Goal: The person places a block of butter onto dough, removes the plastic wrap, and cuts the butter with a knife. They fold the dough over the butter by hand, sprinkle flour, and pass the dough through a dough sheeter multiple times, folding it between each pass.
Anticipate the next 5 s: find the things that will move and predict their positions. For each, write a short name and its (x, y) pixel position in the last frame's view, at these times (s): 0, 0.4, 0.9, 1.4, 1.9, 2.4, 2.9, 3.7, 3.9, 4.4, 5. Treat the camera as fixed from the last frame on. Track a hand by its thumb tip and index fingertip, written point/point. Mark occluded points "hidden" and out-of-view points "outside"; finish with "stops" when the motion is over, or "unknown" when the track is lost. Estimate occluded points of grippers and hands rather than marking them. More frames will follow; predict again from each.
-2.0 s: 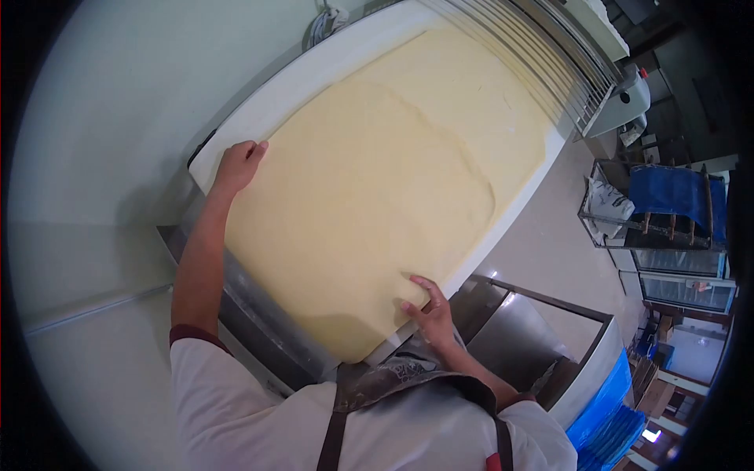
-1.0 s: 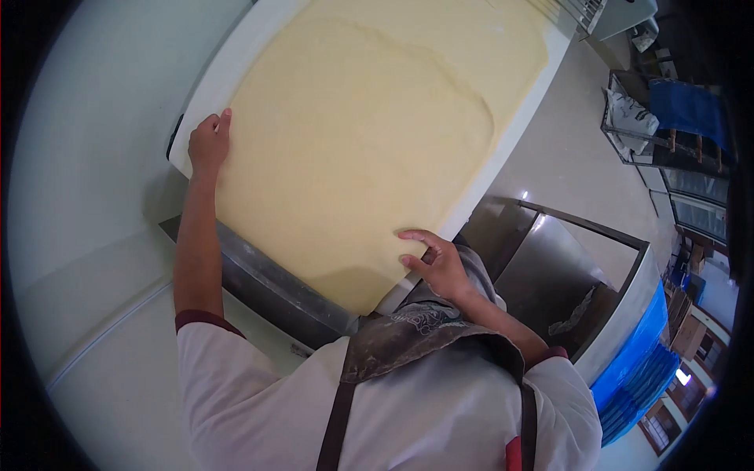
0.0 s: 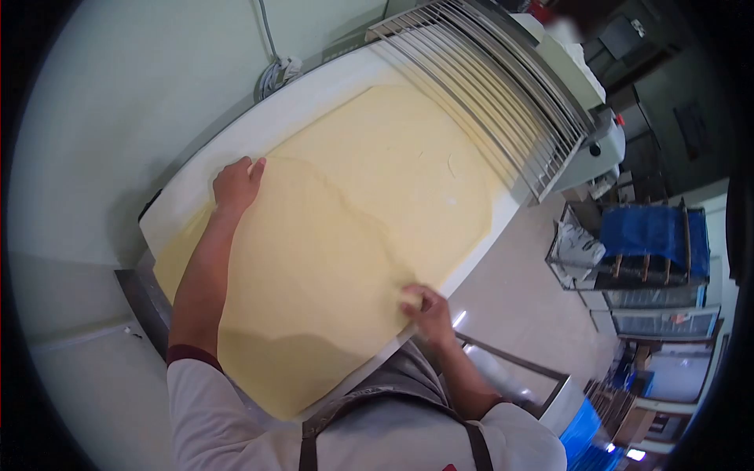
pale yellow dough sheet: (336, 241) (368, 189) (377, 194) (337, 232) (323, 255) (323, 256) (309, 255) (319, 256) (327, 252) (314, 246) (309, 255)
left hand: (260, 162)/(247, 173) (452, 223)/(463, 192) (398, 97)/(401, 78) (352, 91)/(351, 84) (330, 141)/(322, 131) (319, 150)/(310, 141) (343, 192)/(310, 177) (381, 183)/(357, 159) unknown
right hand: (405, 310)/(406, 296) (497, 209)/(504, 189) (485, 184)/(488, 170) (467, 217)/(466, 205) (441, 235)/(429, 226) (416, 177)/(408, 148) unknown

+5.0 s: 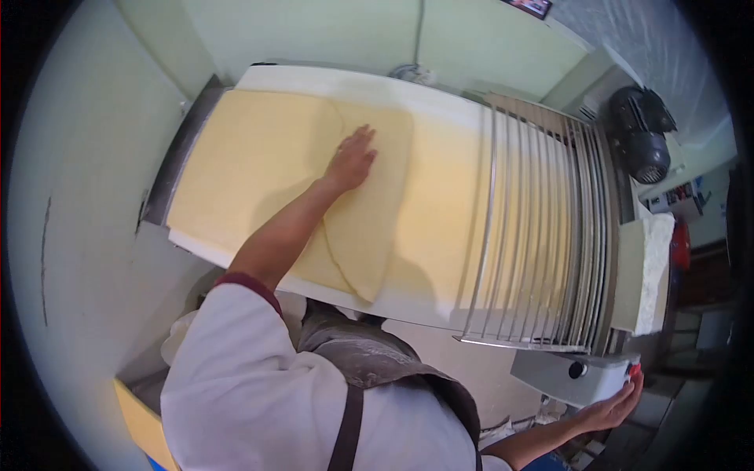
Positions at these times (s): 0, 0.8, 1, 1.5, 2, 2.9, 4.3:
pale yellow dough sheet: (295, 183) (279, 187) (283, 189) (285, 196) (279, 188) (282, 185) (272, 189)
left hand: (368, 152)/(366, 131) (332, 185)/(320, 159) (359, 217)/(355, 185) (321, 248)/(323, 247) (341, 249)/(347, 253) (321, 232)/(317, 233) (298, 237)/(304, 215)
right hand: (629, 384)/(638, 373) (355, 283)/(370, 245) (358, 303)/(361, 269) (357, 296)/(360, 280) (368, 251)/(387, 226) (357, 210)/(379, 184) (306, 243)/(320, 208)

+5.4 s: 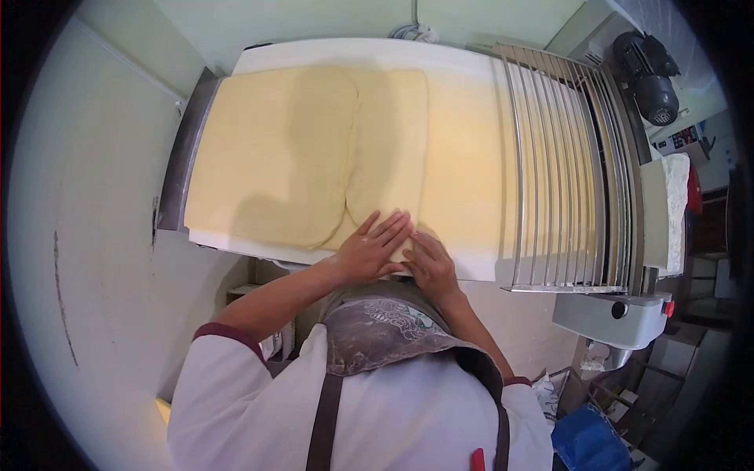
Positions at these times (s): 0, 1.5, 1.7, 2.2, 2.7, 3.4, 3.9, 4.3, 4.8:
pale yellow dough sheet: (309, 159) (321, 134) (319, 136) (329, 154) (308, 148) (281, 142) (305, 155) (341, 154) (332, 137)
left hand: (402, 258)/(410, 222) (429, 79)/(433, 73) (427, 78)/(431, 63) (355, 112)/(337, 90) unknown
right hand: (408, 266)/(409, 253) (663, 288)/(656, 291) (663, 289)/(656, 291) (674, 296)/(681, 291) unknown

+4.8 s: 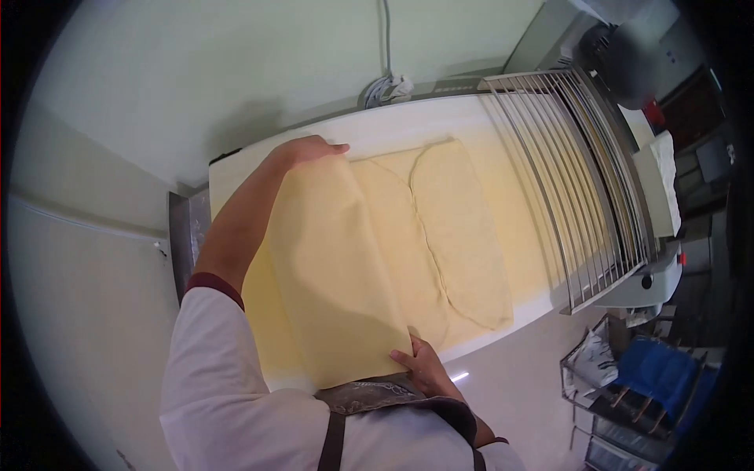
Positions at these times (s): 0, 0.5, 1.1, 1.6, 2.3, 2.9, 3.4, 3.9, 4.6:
pale yellow dough sheet: (383, 259) (401, 256) (447, 240) (443, 236) (448, 256) (436, 259) (423, 270) (421, 268) (428, 250)
left hand: (347, 149)/(332, 159) (390, 114)/(367, 119) (475, 126)/(454, 129) (480, 183)/(460, 152) (517, 267)/(498, 235) (450, 250)/(423, 219) (385, 343)/(353, 316) (396, 379)/(383, 340) (368, 156)/(353, 143)
right hand: (391, 353)/(388, 338) (424, 370)/(421, 348) (509, 319)/(501, 308) (516, 318)/(506, 303) (673, 205)/(673, 199) (701, 230)/(698, 234) (488, 327)/(482, 319) (481, 347)/(486, 333) (497, 283)/(511, 259)

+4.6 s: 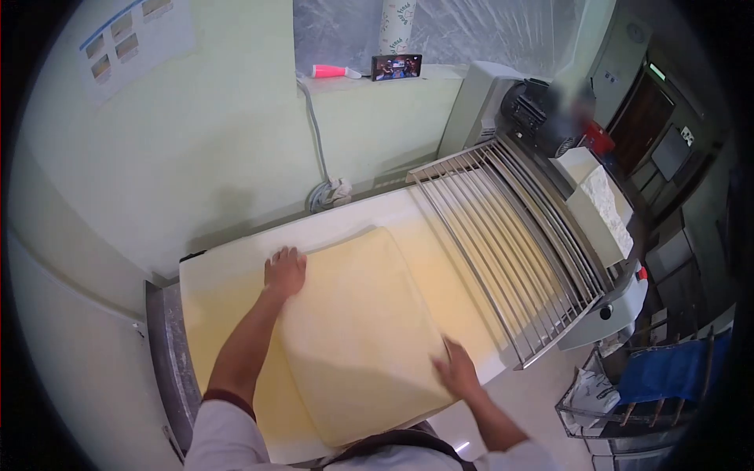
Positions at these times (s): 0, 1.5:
pale yellow dough sheet: (363, 336) (312, 275)
left hand: (305, 260)/(294, 249) (207, 320)/(188, 288)
right hand: (432, 356)/(444, 333) (481, 310)/(482, 279)

